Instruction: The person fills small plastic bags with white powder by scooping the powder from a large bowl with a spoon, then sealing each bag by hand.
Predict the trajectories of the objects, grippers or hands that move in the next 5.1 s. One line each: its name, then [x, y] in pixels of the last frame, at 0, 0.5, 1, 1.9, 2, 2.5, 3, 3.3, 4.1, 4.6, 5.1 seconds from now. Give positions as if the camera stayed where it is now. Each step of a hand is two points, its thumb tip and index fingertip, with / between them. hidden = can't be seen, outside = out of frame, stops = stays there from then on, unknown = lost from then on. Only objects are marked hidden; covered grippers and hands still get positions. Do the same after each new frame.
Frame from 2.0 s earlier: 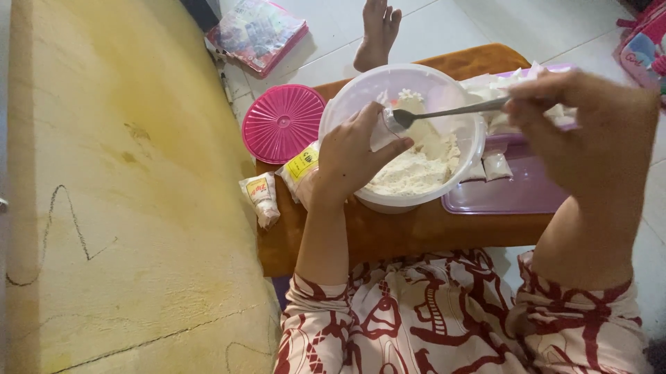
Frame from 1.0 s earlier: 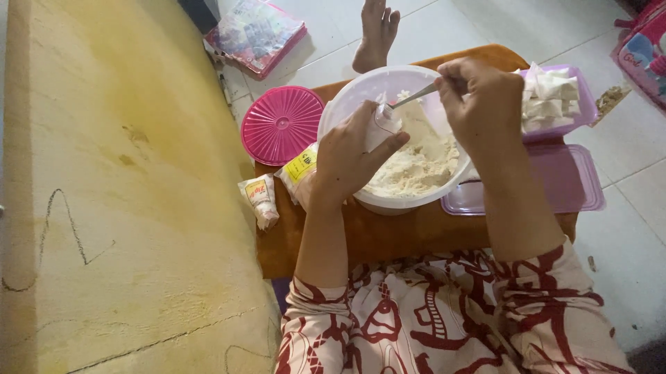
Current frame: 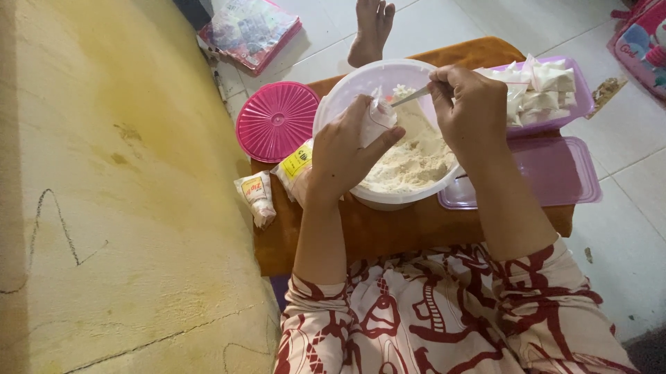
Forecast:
long metal spoon: [412, 96] [411, 96] [411, 99] [411, 110] [411, 110] [412, 106] [460, 83] [494, 74] [434, 118] [437, 92] [408, 98]
left hand: [402, 132]/[371, 101] [402, 132]/[371, 103] [402, 132]/[370, 101] [403, 134]/[371, 102] [403, 134]/[371, 102] [402, 134]/[372, 102] [404, 136]/[369, 103] [403, 137]/[373, 108] [401, 132]/[371, 102] [392, 126]/[370, 103] [387, 122]/[365, 98]
right hand: [432, 86]/[435, 77] [436, 86]/[434, 75] [433, 89]/[433, 80] [424, 99]/[426, 94] [424, 101]/[425, 94] [428, 96]/[429, 83] [508, 61]/[510, 55] [574, 45]/[585, 36] [474, 118]/[488, 120] [473, 69]/[471, 61] [431, 87]/[431, 77]

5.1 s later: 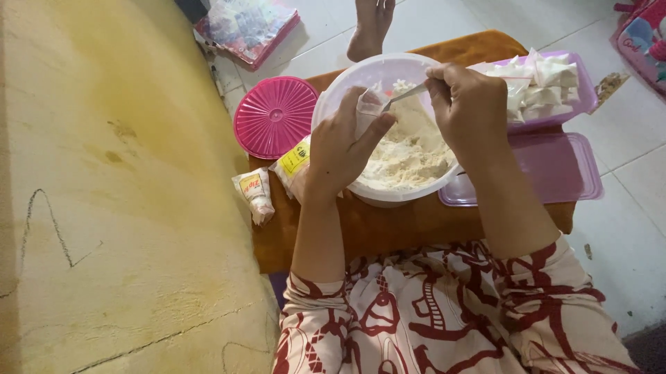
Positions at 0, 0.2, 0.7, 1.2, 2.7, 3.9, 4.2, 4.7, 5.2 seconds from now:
long metal spoon: [409, 92] [411, 94] [409, 101] [408, 102] [414, 100] [492, 77] [444, 103] [450, 108] [463, 83]
small clear plastic bag: [369, 110] [369, 111] [372, 111] [373, 110] [371, 114] [383, 119] [382, 118] stops
left hand: [388, 117]/[365, 93] [390, 118]/[369, 99] [392, 119]/[369, 96] [394, 119]/[366, 92] [394, 123]/[366, 96] [406, 134]/[374, 97] [403, 132]/[375, 101] stops
right hand: [432, 82]/[432, 71] [433, 84]/[433, 74] [425, 95]/[425, 80] [418, 100]/[421, 87] [442, 83]/[438, 70] [583, 34]/[584, 30] [495, 84]/[508, 83] [490, 116]/[511, 118] [523, 51]/[526, 49]

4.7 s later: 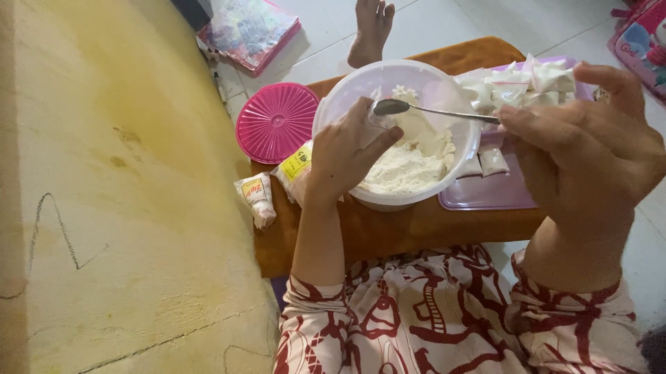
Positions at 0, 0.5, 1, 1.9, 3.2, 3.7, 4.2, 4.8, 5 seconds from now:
long metal spoon: [447, 113] [460, 88] [407, 97] [408, 104] [406, 109] [409, 112] [410, 116] [410, 113] [412, 109]
left hand: [399, 132]/[373, 104] [399, 133]/[371, 102] [400, 131]/[376, 111] [399, 132]/[376, 118] [384, 124]/[359, 99] [389, 126]/[374, 107] [390, 126]/[372, 104] [389, 129]/[366, 101] [391, 129]/[368, 101]
right hand: [486, 121]/[507, 123] [518, 57]/[521, 55] [421, 87]/[424, 77] [421, 93]/[423, 89] [426, 96]/[428, 87] [426, 103]/[424, 90] [425, 104]/[424, 93] [429, 98]/[427, 91] [431, 93]/[430, 83]

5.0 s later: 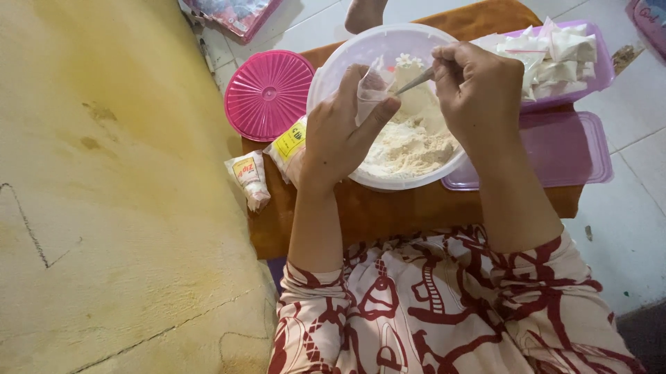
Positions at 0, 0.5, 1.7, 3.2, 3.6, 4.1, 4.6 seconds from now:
long metal spoon: [416, 81] [455, 54] [477, 62] [413, 76] stops
right hand: [439, 63]/[438, 51] [518, 23]/[515, 14] [574, 54]/[575, 70] [435, 63]/[434, 49] [434, 62]/[434, 51] [433, 63]/[434, 52] [438, 61]/[439, 50]

